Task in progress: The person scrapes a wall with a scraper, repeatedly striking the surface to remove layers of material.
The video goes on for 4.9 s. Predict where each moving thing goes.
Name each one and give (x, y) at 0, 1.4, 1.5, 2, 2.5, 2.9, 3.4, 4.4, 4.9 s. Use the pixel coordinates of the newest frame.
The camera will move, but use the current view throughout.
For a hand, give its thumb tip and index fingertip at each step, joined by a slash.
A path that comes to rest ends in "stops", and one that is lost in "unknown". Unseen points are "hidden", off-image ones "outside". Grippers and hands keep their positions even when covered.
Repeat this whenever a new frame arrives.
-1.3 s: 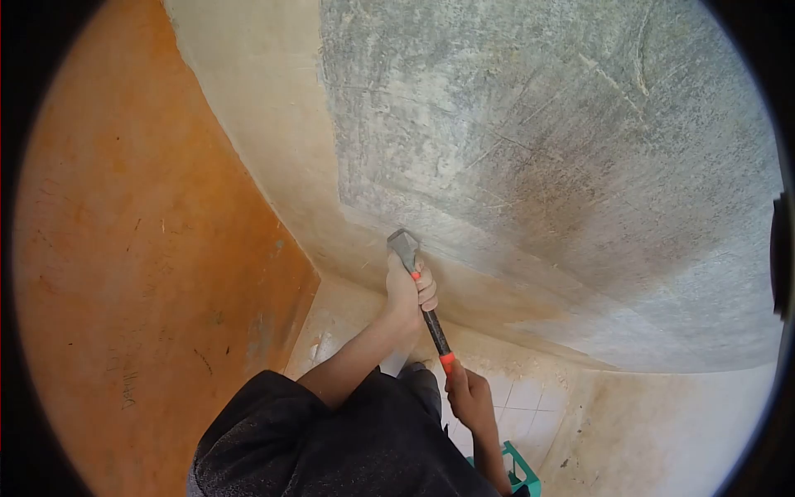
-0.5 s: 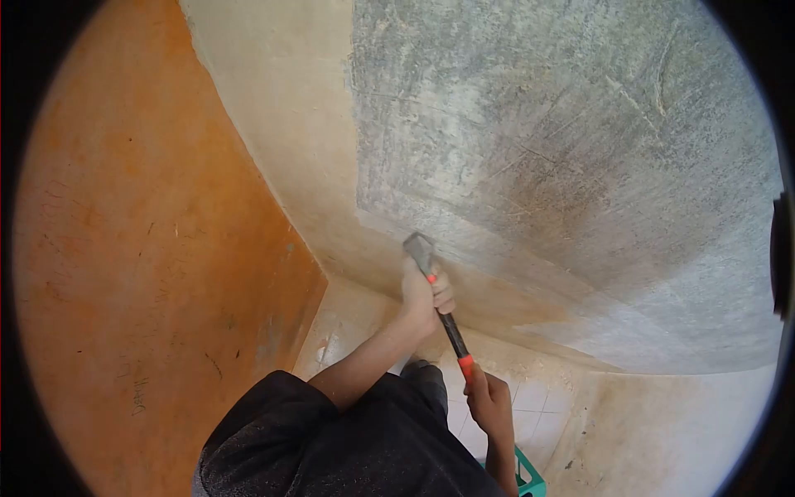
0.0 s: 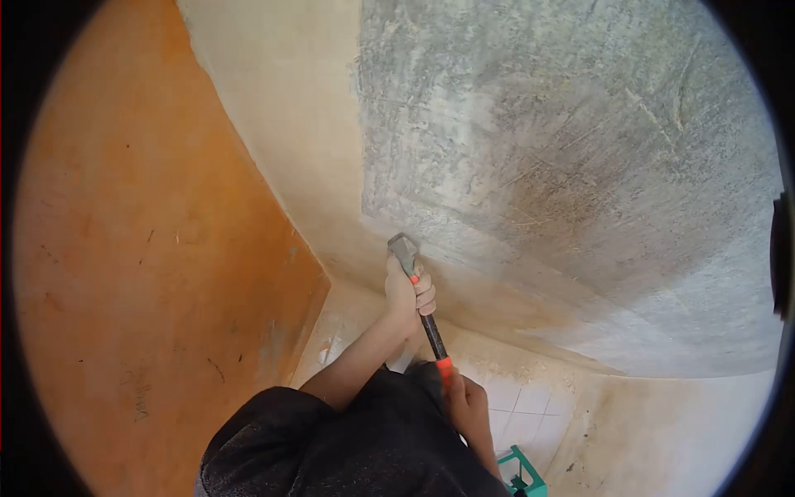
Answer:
scraper with black and orange handle: (426, 316) (414, 300) (416, 305) (524, 358) (595, 374) (603, 381) (604, 379) (600, 376) (608, 377)
left hand: (396, 252)/(418, 273) (372, 236)/(397, 257) (375, 240)/(402, 262) (511, 311)/(520, 313) (599, 346)/(595, 340) (616, 350)/(606, 352) (614, 342)/(608, 358) (605, 342)/(603, 354) (615, 346)/(613, 355)
right hand: (456, 374)/(447, 397) (451, 360)/(448, 376) (452, 367)/(446, 380) (533, 403)/(519, 397) (601, 406)/(593, 388) (607, 414)/(602, 398) (606, 407)/(605, 390) (604, 404)/(602, 388) (611, 406)/(609, 391)

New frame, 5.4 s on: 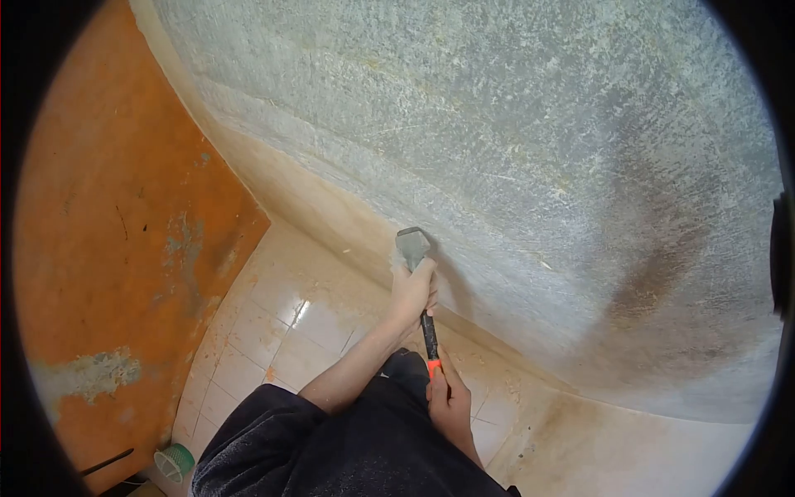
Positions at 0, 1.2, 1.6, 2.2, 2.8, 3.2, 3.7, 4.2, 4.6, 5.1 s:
scraper with black and orange handle: (426, 317) (416, 310) (399, 295) (408, 292) (402, 314) (402, 318) (405, 311) (401, 307) (388, 296) (401, 309)
left hand: (435, 263)/(428, 270) (427, 255)/(420, 272) (406, 239)/(400, 254) (406, 233)/(397, 250) (387, 236)/(406, 264) (386, 235)/(407, 266) (384, 228)/(407, 258) (383, 231)/(406, 260) (367, 218)/(391, 245) (381, 230)/(404, 257)
right hand: (440, 374)/(443, 350) (432, 370)/(437, 344) (423, 358)/(427, 334) (428, 356)/(435, 331) (406, 368)/(390, 387) (409, 364)/(396, 395) (414, 359)/(404, 388) (411, 361)/(402, 392) (399, 346)/(393, 377) (409, 359)/(398, 390)

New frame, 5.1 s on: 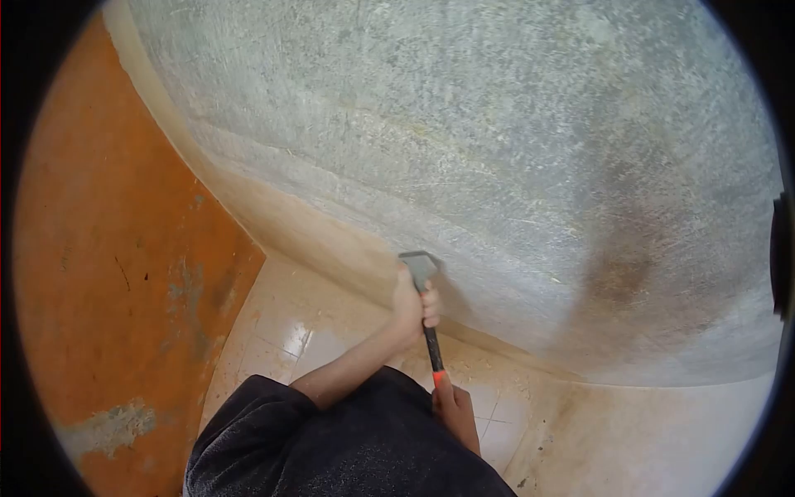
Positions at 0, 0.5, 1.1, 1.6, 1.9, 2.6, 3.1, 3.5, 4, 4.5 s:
scraper with black and orange handle: (430, 333) (398, 308) (407, 315) (435, 322) (429, 317) (409, 319) (416, 321) (408, 317) (418, 322) (408, 320)
left hand: (401, 263)/(426, 286) (356, 238)/(384, 257) (372, 245)/(399, 267) (399, 254)/(424, 276) (387, 248)/(411, 269) (377, 247)/(401, 271) (381, 250)/(405, 271) (375, 246)/(401, 270) (387, 250)/(411, 275) (374, 245)/(399, 270)
right hand: (443, 376)/(436, 405) (419, 354)/(414, 381) (430, 364)/(424, 391) (458, 372)/(450, 398) (455, 368)/(449, 391) (429, 365)/(423, 393) (437, 368)/(430, 395) (431, 382)/(419, 395) (433, 378)/(430, 401) (426, 381)/(421, 406)

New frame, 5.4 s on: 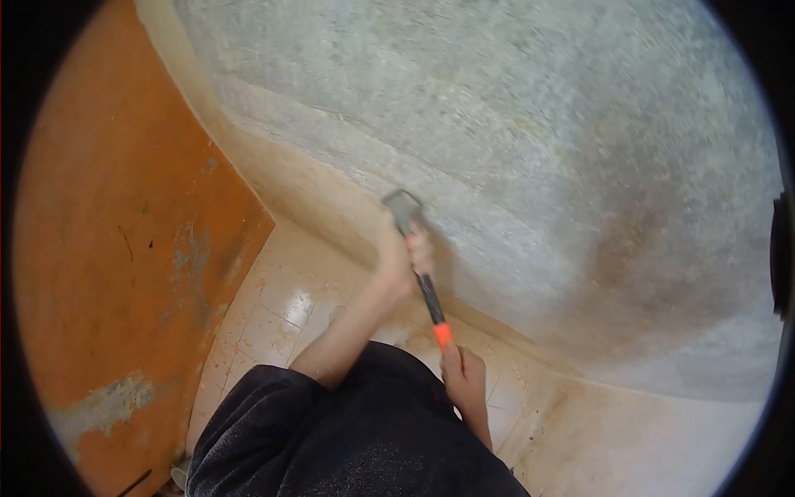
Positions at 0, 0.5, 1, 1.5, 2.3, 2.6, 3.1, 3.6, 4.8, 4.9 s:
scraper with black and orange handle: (425, 283) (448, 300) (443, 294) (439, 299) (416, 288) (418, 289) (429, 302) (395, 285) (367, 265) (366, 263)
left hand: (386, 204)/(412, 229) (416, 219)/(442, 247) (406, 215)/(434, 242) (403, 215)/(431, 243) (387, 209)/(414, 235) (389, 214)/(415, 240) (398, 217)/(423, 245) (372, 202)/(395, 229) (347, 186)/(368, 214) (342, 186)/(366, 214)
right hand: (450, 350)/(445, 370) (466, 363)/(459, 383) (463, 360)/(457, 379) (454, 362)/(448, 383) (433, 353)/(431, 379) (442, 359)/(434, 383) (440, 366)/(431, 385) (409, 348)/(403, 372) (387, 330)/(383, 359) (380, 331)/(376, 357)

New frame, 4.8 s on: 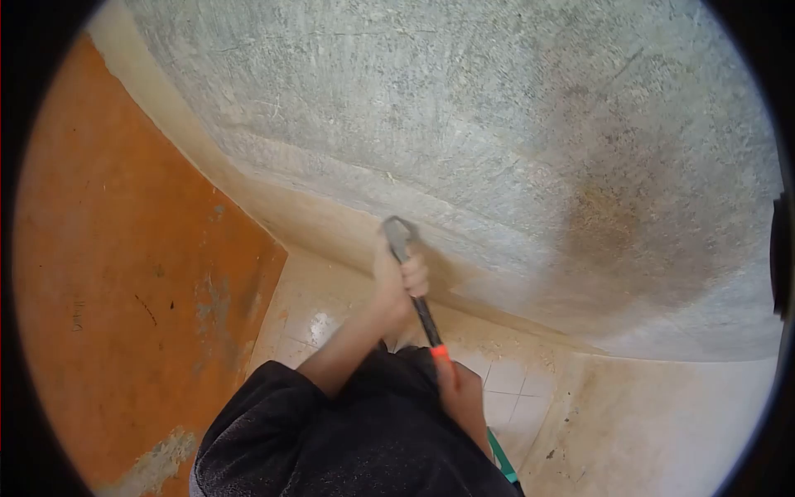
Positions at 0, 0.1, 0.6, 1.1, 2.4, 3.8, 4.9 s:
scraper with black and orange handle: (421, 307) (420, 306) (416, 302) (438, 312) (416, 305) (420, 314) (383, 291)
left hand: (386, 231)/(414, 258) (381, 232)/(411, 257) (374, 222)/(400, 249) (390, 233)/(418, 258) (374, 232)/(398, 244) (388, 237)/(414, 259) (343, 221)/(369, 238)
right hand: (448, 363)/(446, 388) (443, 366)/(439, 388) (443, 359)/(442, 381) (462, 368)/(455, 391) (445, 354)/(432, 373) (434, 361)/(427, 391) (410, 343)/(404, 369)

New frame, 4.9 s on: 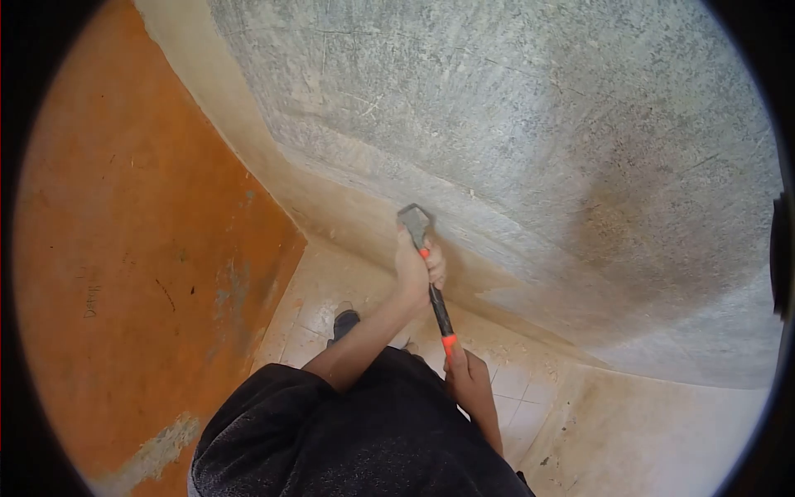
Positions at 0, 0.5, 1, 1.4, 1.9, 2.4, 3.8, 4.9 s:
scraper with black and orange handle: (436, 297) (421, 289) (435, 298) (412, 286) (417, 285) (412, 300) (413, 289) (407, 276)
left hand: (401, 225)/(427, 245) (386, 213)/(411, 234) (399, 218)/(428, 243) (377, 211)/(403, 231) (382, 212)/(405, 231) (413, 239)/(417, 248) (419, 232)/(416, 247) (368, 209)/(394, 228)
right hand: (455, 347)/(445, 371) (446, 342)/(438, 365) (452, 349)/(442, 375) (439, 339)/(431, 364) (442, 339)/(433, 357) (418, 354)/(422, 330) (433, 350)/(433, 322) (434, 336)/(433, 312)

